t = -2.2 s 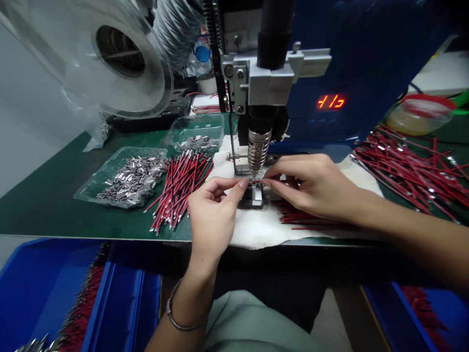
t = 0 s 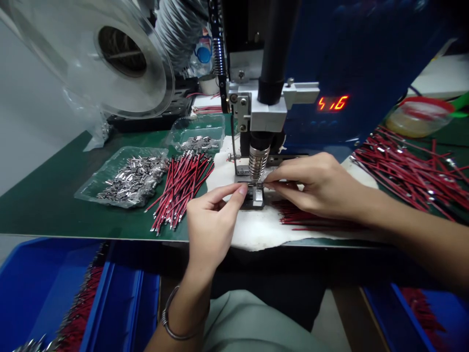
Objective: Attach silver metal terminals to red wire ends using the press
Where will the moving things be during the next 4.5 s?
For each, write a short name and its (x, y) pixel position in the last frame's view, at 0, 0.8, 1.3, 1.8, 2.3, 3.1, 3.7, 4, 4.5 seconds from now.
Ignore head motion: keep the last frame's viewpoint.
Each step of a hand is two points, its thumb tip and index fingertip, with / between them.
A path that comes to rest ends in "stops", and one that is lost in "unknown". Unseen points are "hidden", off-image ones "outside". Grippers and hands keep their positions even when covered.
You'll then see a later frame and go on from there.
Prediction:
red wire: (290, 183) (290, 183) (291, 184) (264, 221) (188, 176) hidden hidden hidden hidden
silver metal terminal: (253, 185) (253, 185) (259, 183) (239, 174) hidden hidden hidden hidden hidden
silver metal terminal: hidden hidden hidden hidden hidden hidden hidden (214, 177) (240, 176)
left hand: (249, 187)/(246, 188) (248, 188)/(246, 187) (238, 195)/(239, 197) (261, 209)/(264, 217) (187, 171)/(181, 174) (134, 176)/(118, 180) (134, 163)/(130, 169) (210, 179)/(200, 186) (235, 178)/(234, 186)
right hand: (273, 185)/(263, 190) (274, 184)/(265, 190) (279, 188)/(282, 196) (285, 207)/(283, 206) (296, 200)/(289, 205) (296, 200)/(292, 206) (292, 194)/(291, 201) (285, 187)/(283, 193) (270, 182)/(265, 184)

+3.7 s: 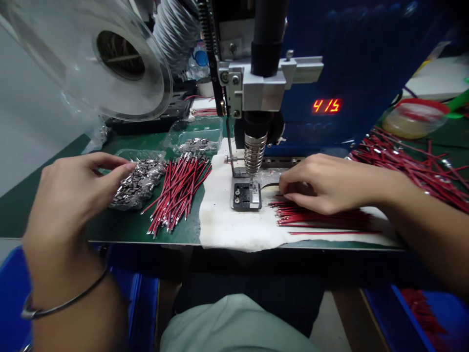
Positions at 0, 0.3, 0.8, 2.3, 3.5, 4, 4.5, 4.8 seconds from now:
red wire: hidden (295, 184) (288, 180) (284, 183) stops
silver metal terminal: hidden (211, 179) (238, 177) (248, 180) (248, 186) stops
left hand: (131, 166)/(127, 171) (206, 181)/(197, 188) (231, 180)/(231, 188) (246, 181)/(246, 175) (249, 181)/(241, 186) stops
right hand: (289, 195)/(289, 203) (282, 188)/(280, 194) (267, 183)/(262, 186) (263, 186)/(261, 189) (263, 187)/(262, 190) (264, 186)/(263, 189) stops

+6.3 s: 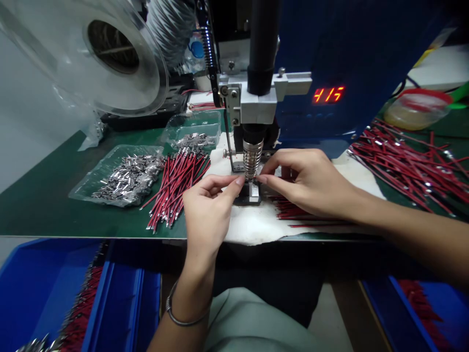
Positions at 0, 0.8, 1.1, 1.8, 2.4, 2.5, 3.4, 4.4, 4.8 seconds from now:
left hand: (246, 176)/(241, 180) (247, 176)/(240, 181) (245, 176)/(242, 182) (239, 171)/(242, 184) (239, 171)/(243, 182) (241, 171)/(244, 182) (240, 170)/(244, 181) (233, 173)/(237, 182) (228, 176)/(240, 185)
right hand: (263, 176)/(264, 182) (262, 181)/(261, 183) (265, 178)/(259, 182) (268, 180)/(259, 186) (268, 180)/(261, 185) (268, 179)/(261, 186) (269, 179)/(260, 185) (266, 182)/(261, 186) (271, 183)/(265, 188)

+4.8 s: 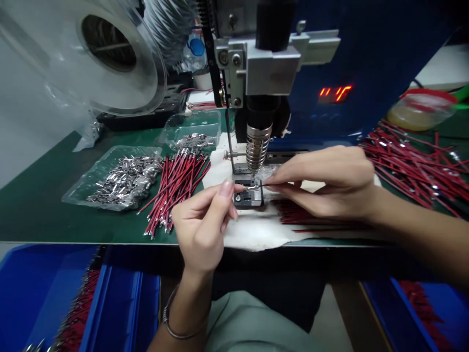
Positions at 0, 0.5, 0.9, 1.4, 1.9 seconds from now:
red wire: (292, 185) (290, 190) (292, 192) (292, 191) (303, 193)
silver metal terminal: (253, 187) (255, 194) (256, 194) (257, 194) (258, 198)
left hand: (230, 180)/(243, 189) (231, 189)/(246, 213) (233, 190)/(248, 194) (233, 189)/(248, 196) (276, 209)/(281, 209)
right hand: (275, 187)/(270, 192) (277, 192)/(272, 200) (277, 195)/(272, 199) (278, 192)/(273, 200) (274, 196)/(272, 204)

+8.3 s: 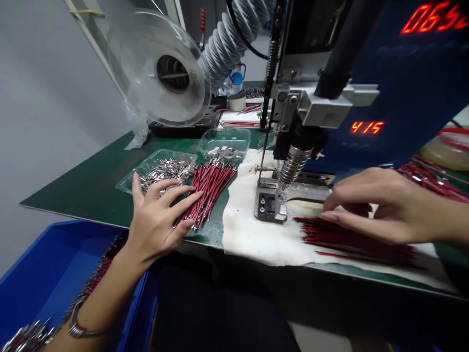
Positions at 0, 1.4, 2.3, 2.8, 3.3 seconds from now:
red wire: hidden hidden (324, 219) (332, 207) (328, 204)
silver metal terminal: hidden hidden hidden (166, 178) (247, 183)
left hand: (195, 222)/(201, 195) (195, 212)/(198, 184) unknown

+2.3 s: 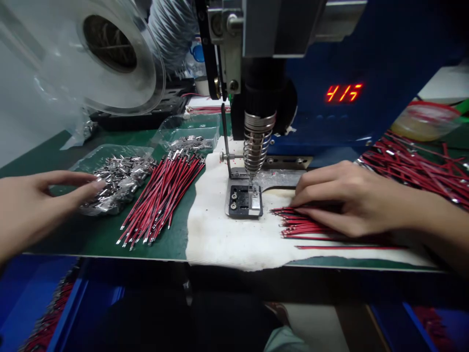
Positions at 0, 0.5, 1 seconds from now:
red wire: (302, 209) (309, 196) (305, 192)
silver metal terminal: hidden (114, 182) (207, 177)
right hand: (302, 207)/(292, 215) (299, 197)/(292, 204) (293, 192)/(285, 195)

